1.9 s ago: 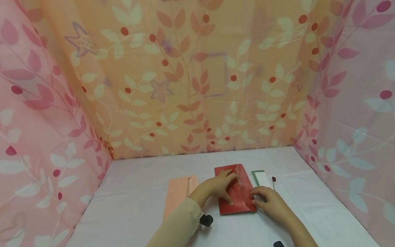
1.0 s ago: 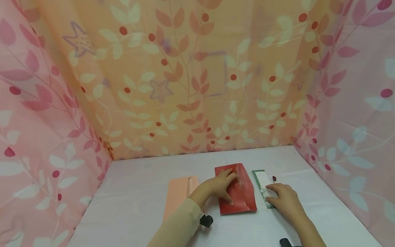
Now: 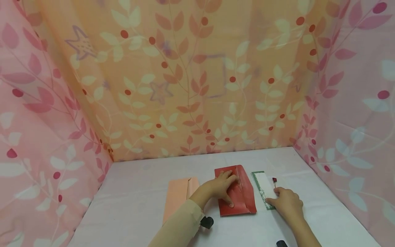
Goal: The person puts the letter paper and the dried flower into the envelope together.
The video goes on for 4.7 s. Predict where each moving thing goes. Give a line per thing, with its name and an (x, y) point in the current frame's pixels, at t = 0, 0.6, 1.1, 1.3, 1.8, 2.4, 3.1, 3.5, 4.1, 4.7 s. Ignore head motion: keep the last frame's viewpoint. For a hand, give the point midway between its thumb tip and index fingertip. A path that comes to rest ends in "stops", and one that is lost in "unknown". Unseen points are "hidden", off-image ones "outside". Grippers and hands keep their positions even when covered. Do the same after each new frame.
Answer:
white letter paper with green floral border: (264, 190) (264, 190) (266, 190) (267, 191) (266, 185) (257, 190) (252, 194) (250, 195) (249, 193) (246, 193)
left hand: (237, 193) (237, 193) (238, 194) (238, 195) (241, 197) stops
right hand: (271, 197) (272, 197) (274, 194) (275, 193) (275, 189) (263, 194) (257, 197) (255, 197) (252, 194) (248, 188)

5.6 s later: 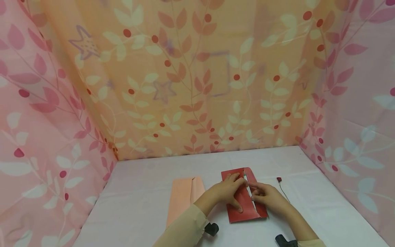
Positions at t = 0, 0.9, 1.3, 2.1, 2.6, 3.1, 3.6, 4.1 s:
right hand: (249, 192) (247, 193) (259, 188) (282, 190) (284, 195) stops

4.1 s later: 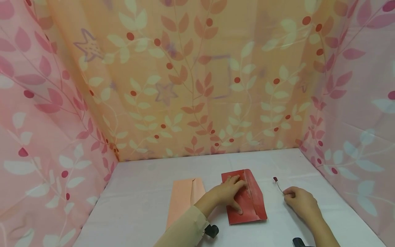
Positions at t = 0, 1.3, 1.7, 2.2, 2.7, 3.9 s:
dried red flower with thin stem: (279, 187) (270, 183) (261, 185) (255, 187) (249, 190) hidden
right hand: (286, 197) (274, 192) (266, 194) (259, 197) (255, 198) (247, 201)

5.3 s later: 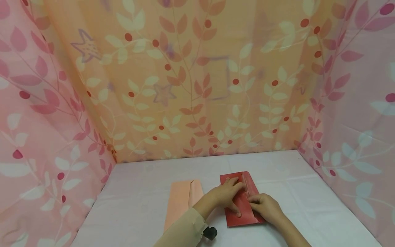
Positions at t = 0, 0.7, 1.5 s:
right hand: (245, 205) (246, 205) (252, 200)

